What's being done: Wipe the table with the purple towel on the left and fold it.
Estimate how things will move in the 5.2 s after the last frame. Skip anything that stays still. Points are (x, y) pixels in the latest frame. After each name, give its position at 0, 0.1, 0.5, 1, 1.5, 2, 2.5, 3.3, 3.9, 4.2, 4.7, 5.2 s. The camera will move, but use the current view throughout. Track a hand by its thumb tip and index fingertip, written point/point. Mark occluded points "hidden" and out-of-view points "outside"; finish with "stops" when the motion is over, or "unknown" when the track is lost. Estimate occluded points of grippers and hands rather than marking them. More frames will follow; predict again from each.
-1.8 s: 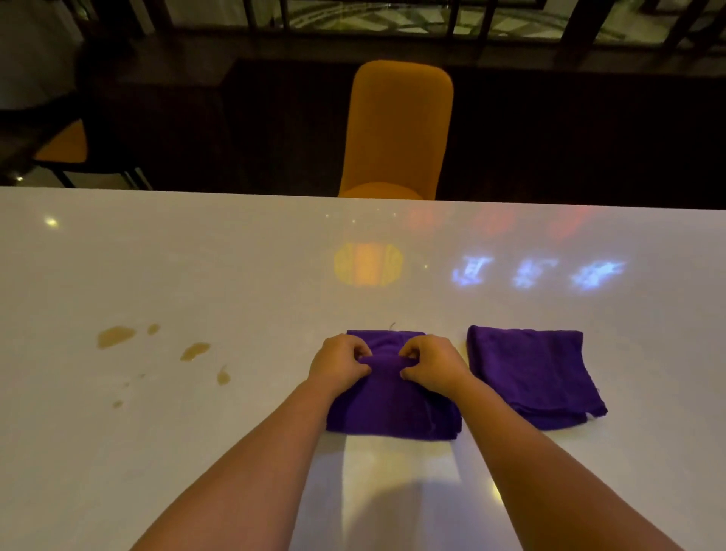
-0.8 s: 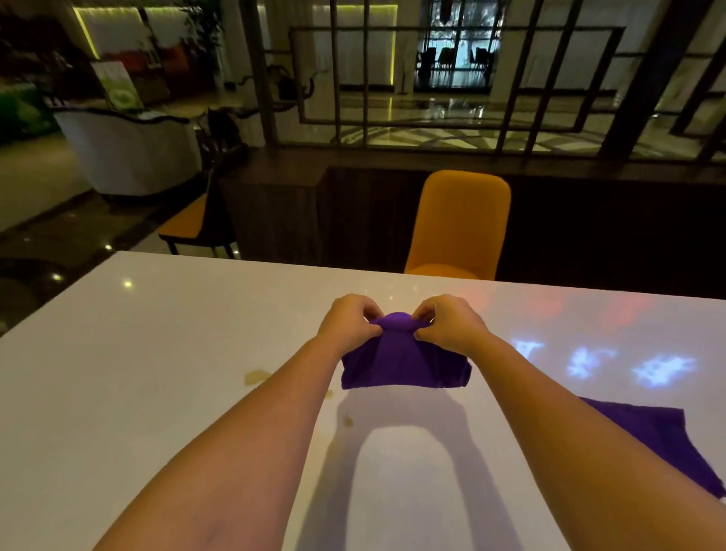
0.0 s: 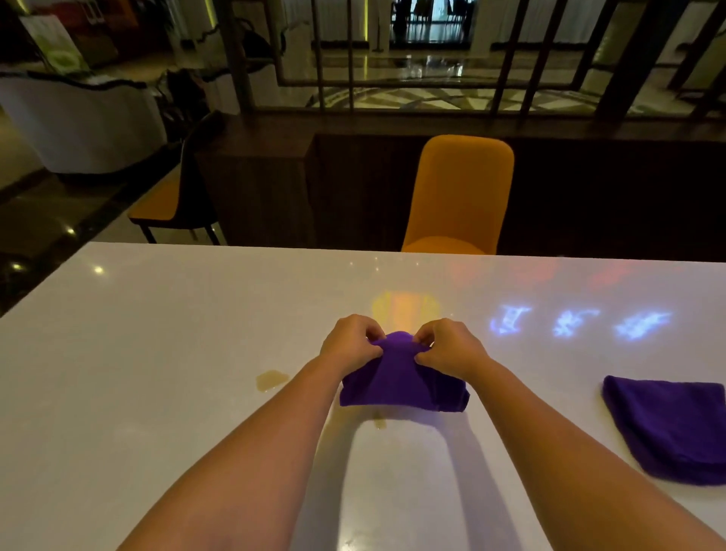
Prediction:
purple towel: (403, 375) (400, 380) (388, 397) (383, 393) (330, 417) (268, 396) (268, 402) (318, 396) (271, 419) (282, 421) (289, 436) (303, 325)
left hand: (378, 349)/(385, 343) (378, 358)/(384, 353) (377, 377)/(381, 368) (222, 376)/(220, 352) (218, 383)/(216, 355) (218, 381)/(211, 354) (219, 381)/(213, 354) (227, 382)/(216, 355) (253, 379)/(238, 342) (298, 444)/(300, 394) (287, 417)/(292, 408) (310, 294)/(309, 287)
right hand: (416, 352)/(411, 342) (415, 362)/(410, 353) (400, 378)/(405, 372) (360, 377)/(396, 362) (313, 423)/(351, 390) (238, 411)/(275, 381) (242, 416)/(277, 382) (294, 393)/(332, 372) (319, 407)/(318, 365) (310, 434)/(315, 401) (328, 415)/(327, 407) (364, 297)/(364, 289)

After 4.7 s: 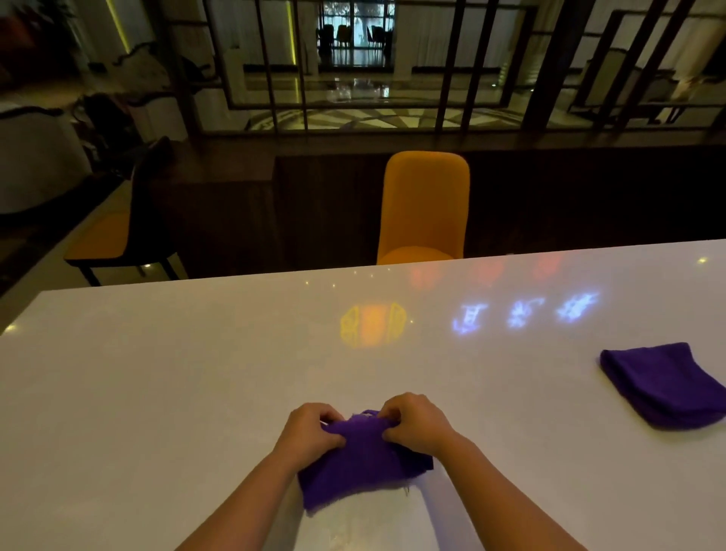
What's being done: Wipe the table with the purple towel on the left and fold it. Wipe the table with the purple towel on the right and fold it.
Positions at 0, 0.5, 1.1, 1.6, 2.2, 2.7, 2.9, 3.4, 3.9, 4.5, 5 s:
purple towel: (364, 458) (391, 334) (544, 293) (580, 367) (568, 404) (562, 403) stops
purple towel: (665, 385) (665, 385) (665, 385) (665, 385) (665, 385) (665, 385) (645, 390) (643, 403) (653, 312) (516, 342) (448, 353)
left hand: (343, 442)/(347, 431) (372, 311)/(374, 304) (536, 268)/(536, 261) (578, 349)/(588, 343) (563, 387)/(564, 380) (667, 372)/(644, 349) (665, 386)/(637, 358) (643, 383)/(643, 379) (665, 294)/(664, 288) (512, 303)/(516, 299) (444, 331)/(446, 326)
right hand: (383, 431)/(378, 424) (420, 307)/(416, 299) (569, 267)/(572, 259) (605, 342)/(599, 336) (600, 379)/(587, 372) (682, 363)/(663, 342) (682, 380)/(659, 354) (681, 381)/(670, 377) (694, 284)/(686, 279) (537, 291)/(531, 285) (478, 319)/(473, 310)

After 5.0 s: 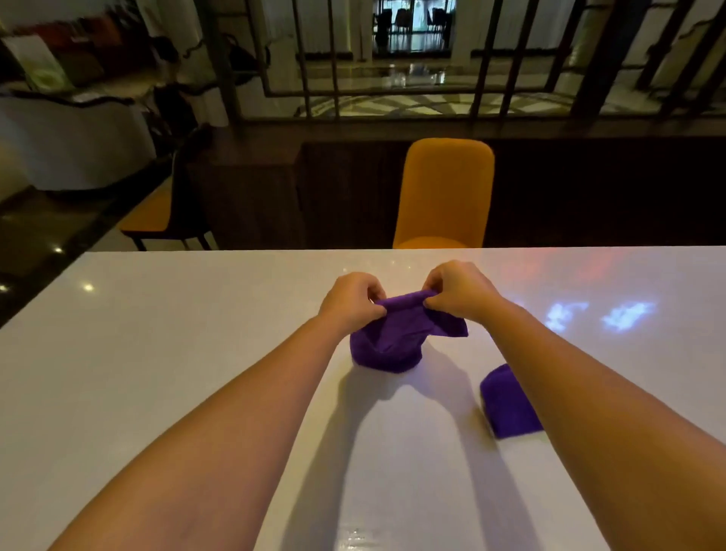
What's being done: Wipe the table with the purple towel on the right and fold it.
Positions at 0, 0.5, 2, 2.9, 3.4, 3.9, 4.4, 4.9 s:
purple towel: (399, 332) (405, 404) (373, 436) (305, 416) (342, 444) (409, 389) (403, 408) (370, 371)
left hand: (385, 308)/(387, 303) (385, 430)/(385, 426) (263, 379)/(259, 353) (257, 364)/(258, 339) (265, 368)/(258, 340) (253, 367)/(237, 334) (265, 369)/(247, 341) (270, 377)/(251, 341)
right hand: (424, 301)/(423, 292) (412, 431)/(420, 424) (319, 396)/(349, 373) (253, 390)/(276, 358) (267, 423)/(294, 394) (348, 363)/(367, 339) (346, 386)/(360, 357) (309, 361)/(321, 332)

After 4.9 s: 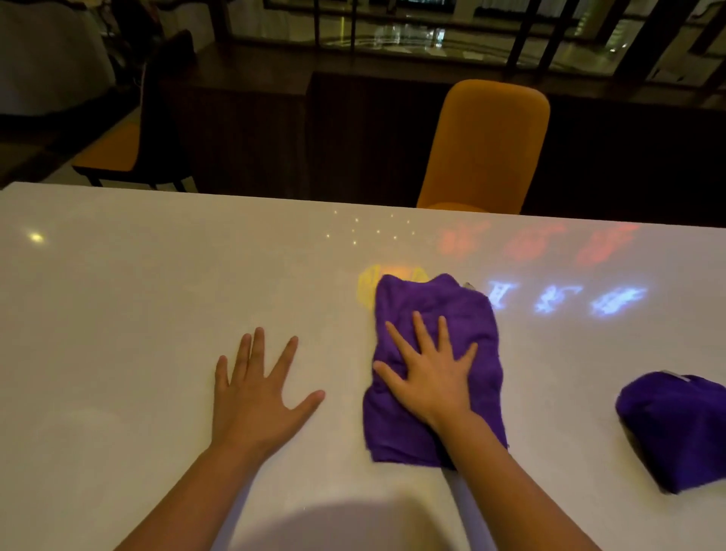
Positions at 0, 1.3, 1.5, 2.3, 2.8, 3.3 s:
purple towel: (434, 370) (460, 408) (505, 324) hidden outside outside
left hand: (321, 388)/(286, 330) (413, 372)/(422, 364) (463, 283)/(476, 273) unknown
right hand: (374, 364)/(386, 320) (509, 371)/(498, 367) (578, 289)/(576, 283) unknown

